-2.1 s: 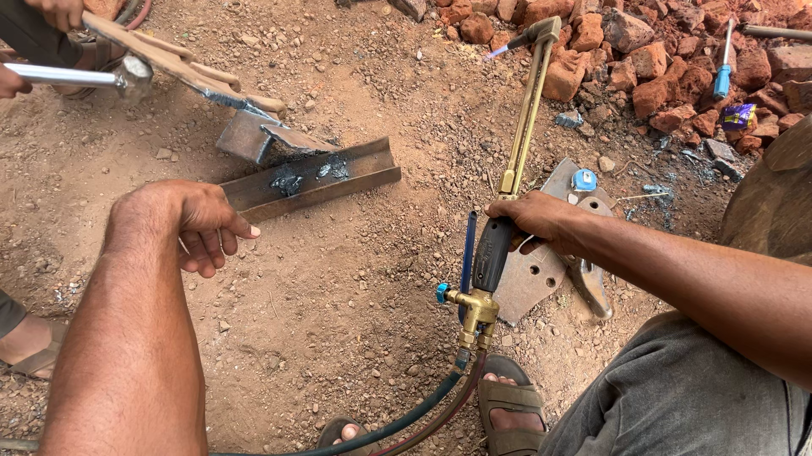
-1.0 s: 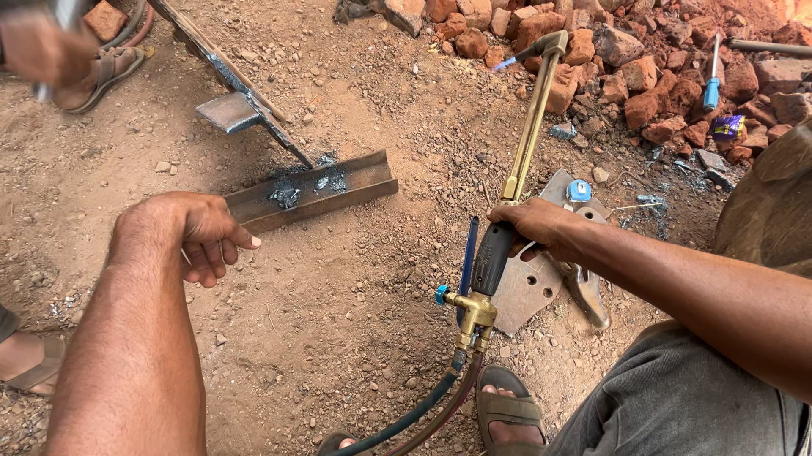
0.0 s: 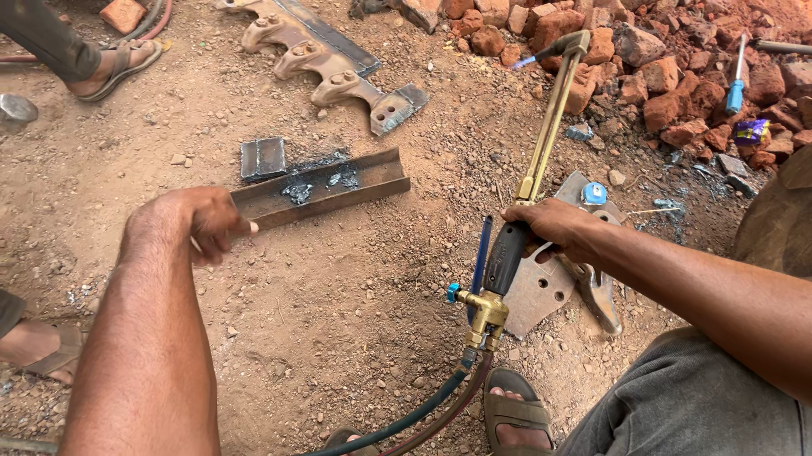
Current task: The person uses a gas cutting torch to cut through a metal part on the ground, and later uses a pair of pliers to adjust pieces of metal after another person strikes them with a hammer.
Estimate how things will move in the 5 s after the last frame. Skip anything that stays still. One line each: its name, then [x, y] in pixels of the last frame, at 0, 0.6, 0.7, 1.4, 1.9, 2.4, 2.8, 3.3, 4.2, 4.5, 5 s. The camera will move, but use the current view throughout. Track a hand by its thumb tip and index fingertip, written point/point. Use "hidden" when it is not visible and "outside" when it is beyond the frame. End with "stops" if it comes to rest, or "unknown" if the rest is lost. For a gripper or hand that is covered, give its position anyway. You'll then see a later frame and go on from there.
brass gas cutting torch: [523, 210] [524, 209] [522, 207] [563, 220] [562, 225] [524, 161] [527, 151] [541, 154] [530, 166] [523, 164] [502, 126]
left hand: [242, 228]/[245, 238] [201, 109]/[204, 138] [230, 134]/[256, 153] [285, 231]/[264, 226] [499, 237]/[487, 219] [552, 199]/[519, 191] [533, 174]/[512, 166] [498, 210]/[482, 220] [474, 246]/[462, 232] [464, 248]/[460, 230] [426, 158]/[402, 175]
right hand: [508, 213]/[511, 235] [511, 212]/[512, 235] [509, 211]/[512, 234] [549, 220]/[551, 241] [548, 234]/[550, 263] [510, 167]/[514, 190] [527, 148]/[509, 163] [521, 157]/[497, 161] [515, 168]/[482, 177] [506, 168]/[472, 174] [492, 153]/[477, 151]

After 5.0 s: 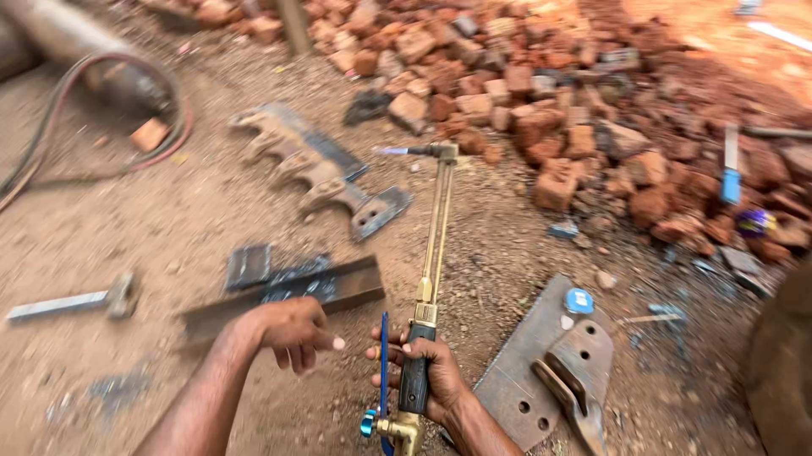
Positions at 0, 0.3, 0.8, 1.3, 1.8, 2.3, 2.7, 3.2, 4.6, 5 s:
brass gas cutting torch: [425, 314] [407, 299] [390, 315] [364, 324] [356, 328] stops
left hand: [341, 342]/[317, 354] [337, 350]/[315, 358] [326, 372]/[319, 370] [369, 319]/[356, 333] [369, 332]/[350, 342] [371, 337]/[356, 345] [369, 337]/[354, 344] stops
right hand: [406, 347]/[398, 336] [387, 332]/[377, 321] [364, 341]/[370, 332] [338, 357]/[341, 353] [343, 357]/[337, 364] [350, 349]/[349, 356] [345, 348]/[341, 355] [347, 350]/[341, 359] [344, 351]/[338, 359] [343, 351]/[334, 359]

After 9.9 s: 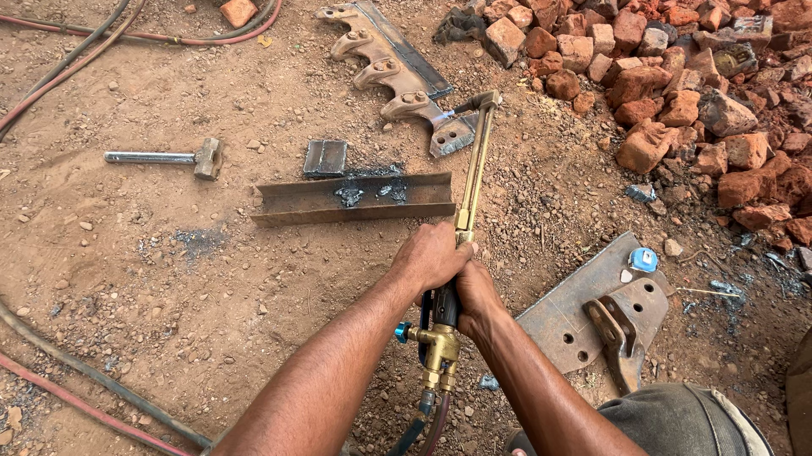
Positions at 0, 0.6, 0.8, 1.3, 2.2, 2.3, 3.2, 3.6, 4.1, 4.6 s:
brass gas cutting torch: [463, 237] [463, 237] [460, 237] [458, 237] [459, 236] [459, 237] [499, 234] stops
left hand: [472, 247]/[457, 253] [470, 249]/[454, 255] [469, 249]/[454, 256] [466, 247]/[451, 252] [468, 247]/[452, 255] [465, 243]/[449, 252] [403, 266]/[397, 247] [398, 264]/[392, 242] stops
right hand: [449, 252]/[436, 263] [446, 253]/[434, 264] [447, 253]/[435, 265] [444, 251]/[434, 261] [444, 252]/[433, 264] [440, 255]/[432, 263] [470, 255]/[471, 246] stops

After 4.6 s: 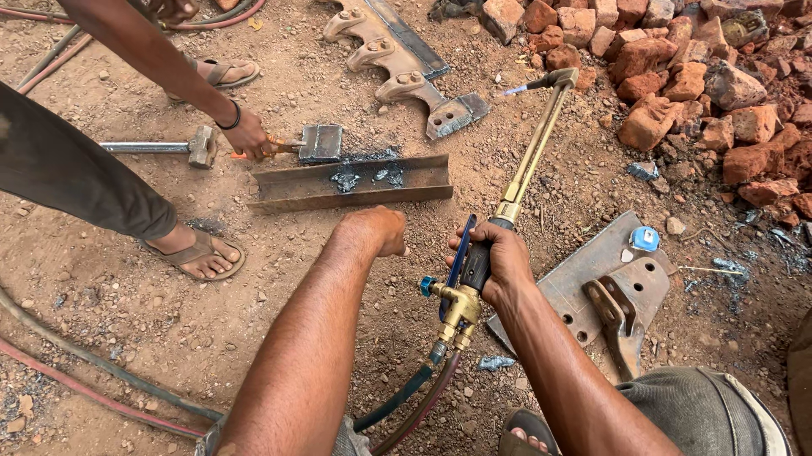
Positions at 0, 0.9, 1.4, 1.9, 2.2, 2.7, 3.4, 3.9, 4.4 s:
brass gas cutting torch: [502, 219] [506, 222] [504, 222] [503, 221] [502, 222] [501, 221] [503, 224] [508, 226] [519, 238]
left hand: [402, 251]/[393, 225] [406, 255]/[396, 234] [406, 256]/[397, 235] [406, 259]/[394, 236] [404, 259]/[391, 239] [405, 262]/[391, 240] [405, 264]/[394, 243] [402, 255]/[392, 236] [273, 184]/[272, 176]
right hand: [473, 236]/[475, 228] [476, 240]/[477, 231] [475, 241]/[476, 232] [473, 238]/[475, 230] [472, 239]/[472, 230] [470, 239]/[471, 231] [472, 242]/[474, 233] [476, 244]/[477, 235] [487, 255]/[490, 247]

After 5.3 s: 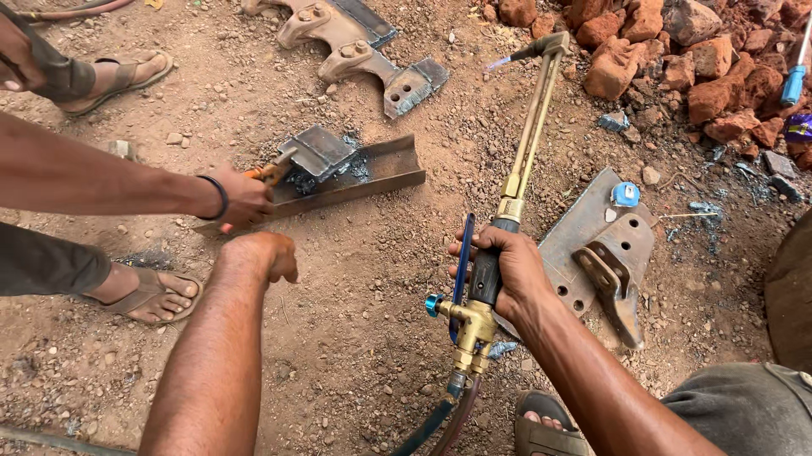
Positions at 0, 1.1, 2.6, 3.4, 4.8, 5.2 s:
brass gas cutting torch: [506, 219] [515, 224] [508, 221] [532, 233] [403, 249] [396, 250]
orange-handled pliers: [269, 170] [269, 170] [185, 193] [353, 291] [408, 381] [408, 381]
left hand: [294, 278]/[280, 274] [370, 292]/[362, 281] [141, 220]/[135, 210] [346, 318]/[352, 305] [395, 246]/[372, 258] [405, 253]/[392, 265]
right hand: [480, 243]/[482, 236] [485, 246]/[484, 236] [481, 246]/[483, 241] [508, 262]/[507, 257] [395, 274]/[380, 259] [388, 271]/[379, 272]

